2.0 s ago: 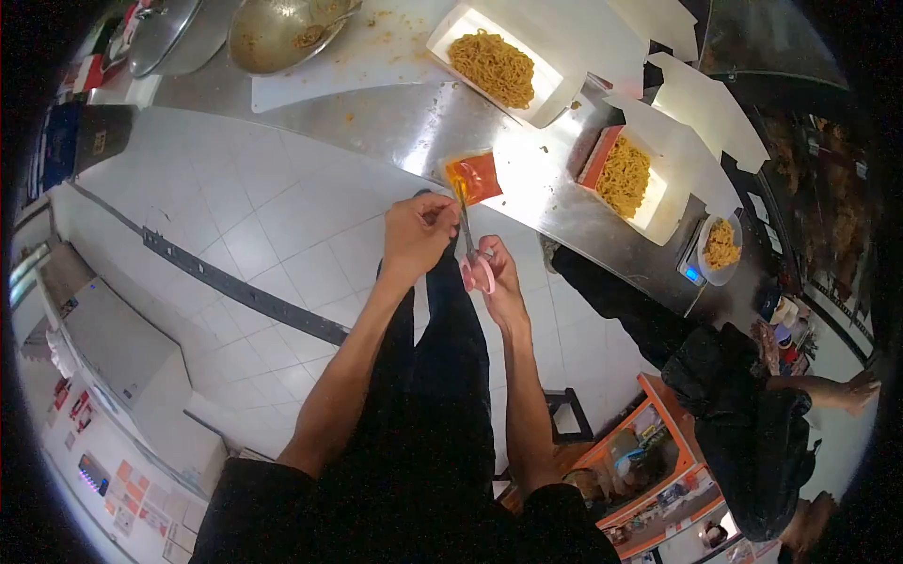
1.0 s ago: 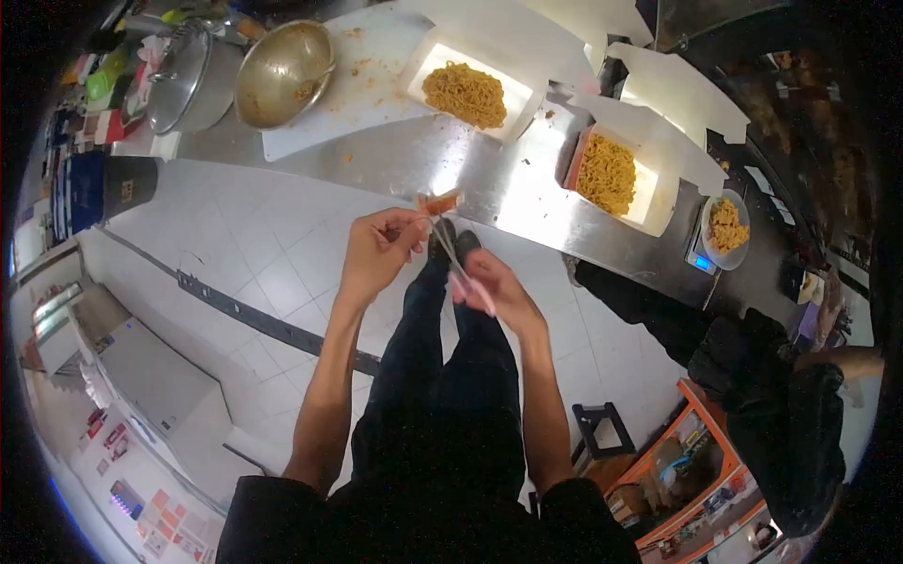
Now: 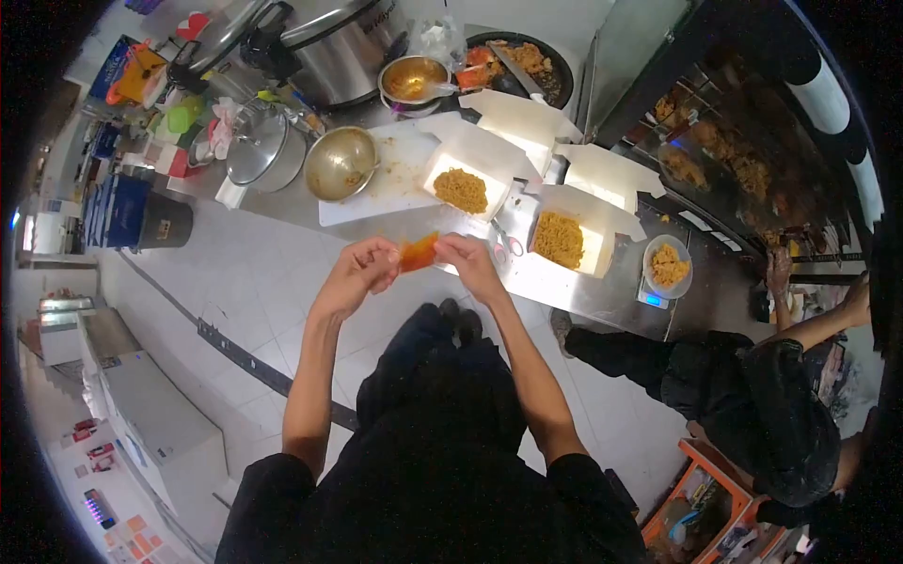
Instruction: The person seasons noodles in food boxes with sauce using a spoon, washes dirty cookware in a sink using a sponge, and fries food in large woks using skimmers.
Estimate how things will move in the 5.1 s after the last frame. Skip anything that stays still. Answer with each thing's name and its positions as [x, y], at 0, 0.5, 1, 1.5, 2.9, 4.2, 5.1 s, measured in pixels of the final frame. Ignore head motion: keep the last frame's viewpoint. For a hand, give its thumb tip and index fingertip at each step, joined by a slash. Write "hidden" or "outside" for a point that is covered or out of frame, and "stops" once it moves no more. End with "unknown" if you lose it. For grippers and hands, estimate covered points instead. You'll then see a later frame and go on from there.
clear packet of orange sauce: [418, 252] [462, 195] [452, 193] [458, 192] [455, 186] [448, 189] [455, 196]
left hand: [398, 255]/[399, 261] [431, 185]/[433, 189] [431, 184]/[430, 186] [437, 186]/[436, 189] [441, 179]/[432, 178] [434, 191]/[439, 190] [443, 194]/[445, 193]
right hand: [439, 248]/[430, 245] [473, 189]/[465, 185] [444, 191]/[445, 194] [452, 188]/[451, 195] [445, 182]/[445, 185] [457, 195]/[458, 194] [454, 183]/[453, 184]

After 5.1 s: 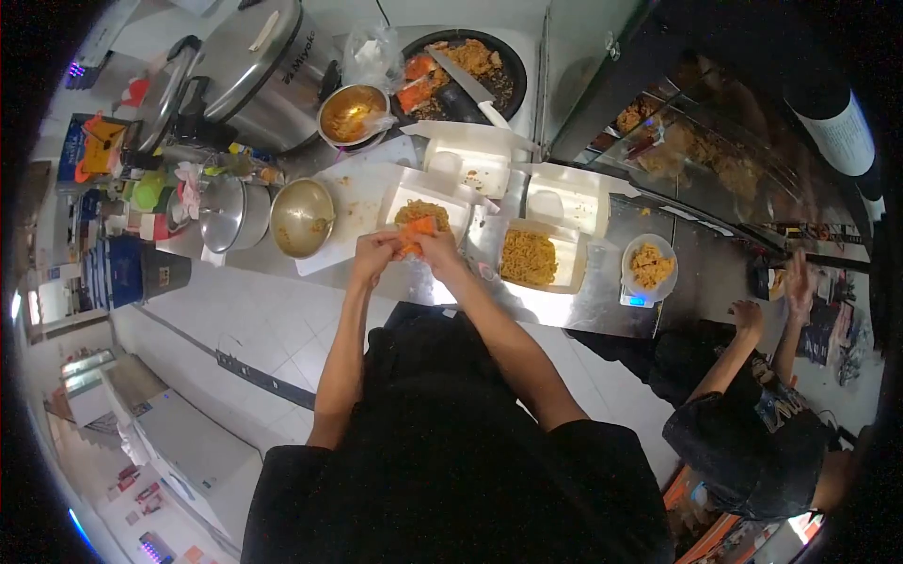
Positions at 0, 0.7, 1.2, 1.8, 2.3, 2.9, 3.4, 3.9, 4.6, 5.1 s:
clear packet of orange sauce: [413, 237] [424, 241] [426, 232] [364, 53] stops
metal spoon: [328, 223] [328, 223] [328, 223] [328, 223] [328, 223] [331, 227] [345, 214] [344, 242] [429, 236] [446, 237]
left hand: [399, 240]/[402, 237] [406, 239]/[409, 238] [366, 236]/[368, 226] [273, 238]/[272, 238] [281, 233]/[277, 228] [278, 241]/[279, 235] [272, 237]/[270, 227] [276, 240]/[274, 229] [305, 227]/[306, 222] [375, 199]/[381, 200]
right hand: [409, 228]/[409, 226] [432, 224]/[427, 237] [434, 236]/[437, 230] [362, 52]/[367, 44] [344, 237]/[364, 208] [325, 238]/[324, 230] [349, 227]/[344, 219] [335, 249]/[336, 243] [423, 263]/[420, 248] [436, 261]/[435, 248]

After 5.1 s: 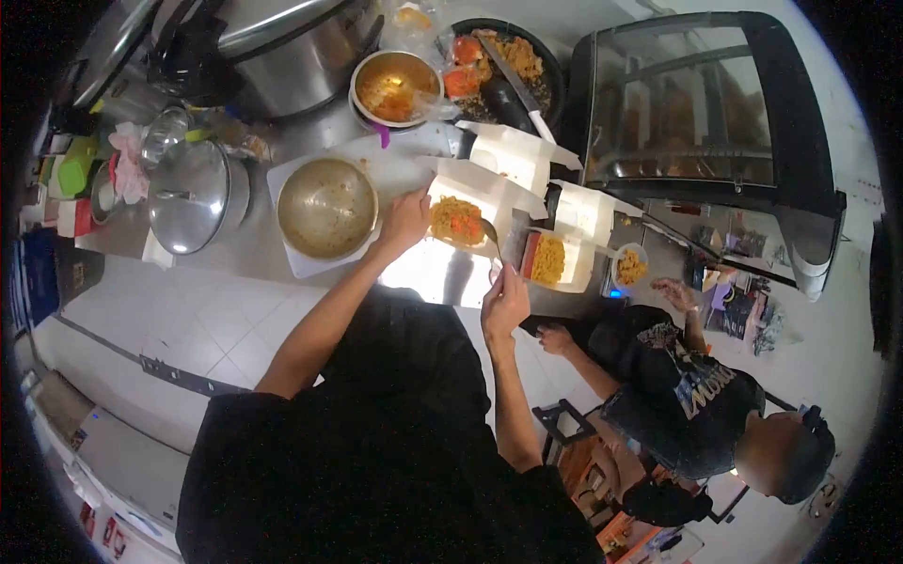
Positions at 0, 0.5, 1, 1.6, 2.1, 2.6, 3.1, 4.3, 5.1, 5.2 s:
metal spoon: [495, 243] [475, 237] [474, 227] [474, 226] [472, 224] [476, 238] [492, 225] [500, 234] [469, 227] [481, 215]
right hand: [504, 272]/[506, 260] [482, 258]/[480, 248] [482, 255]/[481, 243] [484, 253]/[482, 240] [483, 252]/[481, 237] [485, 253]/[483, 248] [501, 246]/[501, 234] [506, 262]/[506, 250] [483, 256]/[481, 239] [491, 248]/[490, 230]

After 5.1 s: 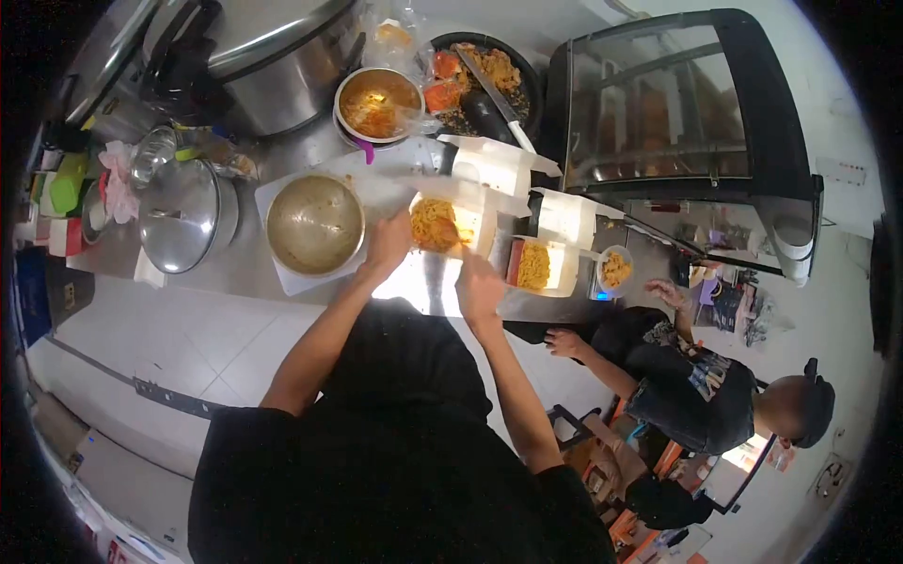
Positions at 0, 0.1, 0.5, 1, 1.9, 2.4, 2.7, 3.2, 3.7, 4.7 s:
metal spoon: [454, 238] [465, 226] [463, 231] [451, 252] [459, 235] [490, 233] [479, 257] [484, 239] [457, 251] [457, 244]
right hand: [469, 265]/[466, 249] [477, 257]/[475, 240] [481, 247]/[477, 237] [472, 272]/[465, 259] [472, 260]/[467, 249] [497, 257]/[495, 248] [492, 275]/[489, 266] [489, 264]/[487, 258] [471, 271]/[467, 266] [476, 267]/[469, 253]

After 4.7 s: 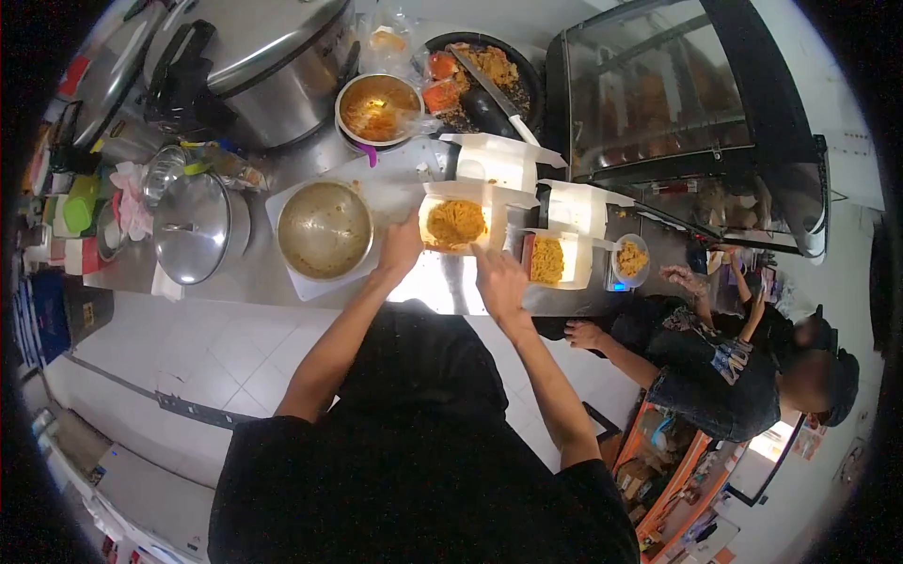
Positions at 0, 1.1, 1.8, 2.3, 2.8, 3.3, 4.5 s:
white takeaway box of noodles: [459, 223] [457, 220] [460, 222] [461, 225] [460, 221] [446, 212] [455, 255]
metal spoon: [464, 240] [494, 228] [506, 243] [490, 247] [504, 236] [502, 231] [464, 276]
left hand: [419, 228]/[418, 207] [418, 220]/[420, 211] [432, 203]/[424, 195] [425, 196]/[425, 190] [419, 196]/[422, 191] [393, 189]/[398, 185] [361, 248]/[372, 236]
right hand: [485, 261]/[477, 248] [514, 257]/[516, 246] [498, 264]/[500, 252] [497, 269]/[498, 255] [500, 268]/[504, 260] [503, 271]/[504, 262] [500, 296]/[497, 294]

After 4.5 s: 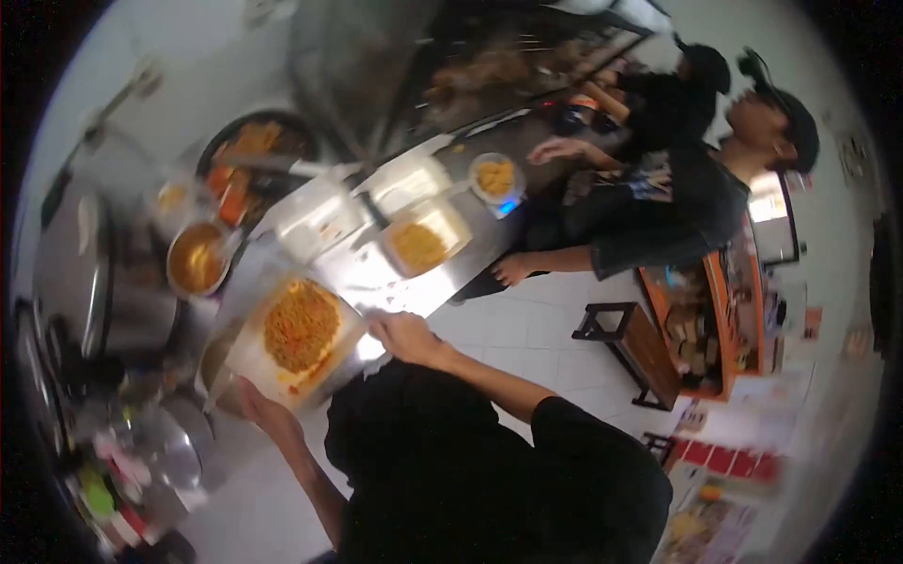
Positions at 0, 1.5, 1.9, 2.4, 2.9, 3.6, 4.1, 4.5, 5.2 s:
white takeaway box of noodles: [298, 331] [537, 159] [552, 153] stops
metal spoon: [358, 321] hidden hidden [265, 378] [265, 378] [311, 355] [348, 343] [360, 322] [363, 354]
greasy steel mixing bowl: [219, 361] [219, 361] [219, 361] [219, 361] [236, 374] [292, 355] [343, 336] [361, 310] [359, 350]
left hand: [240, 382]/[246, 364] [531, 151]/[516, 153] [522, 180]/[513, 177] [251, 439]/[235, 450] [235, 414]/[232, 412] [300, 402]/[295, 404] [350, 386]/[342, 390] [366, 360]/[360, 362] [374, 397]/[366, 395]
right hand: [374, 323]/[375, 320] [546, 302]/[538, 304] [511, 295]/[506, 296] [355, 313]/[353, 305] [437, 363]/[434, 363] [468, 320]/[466, 322] [572, 348]/[543, 374] [563, 346]/[544, 367] [548, 346]/[527, 361]

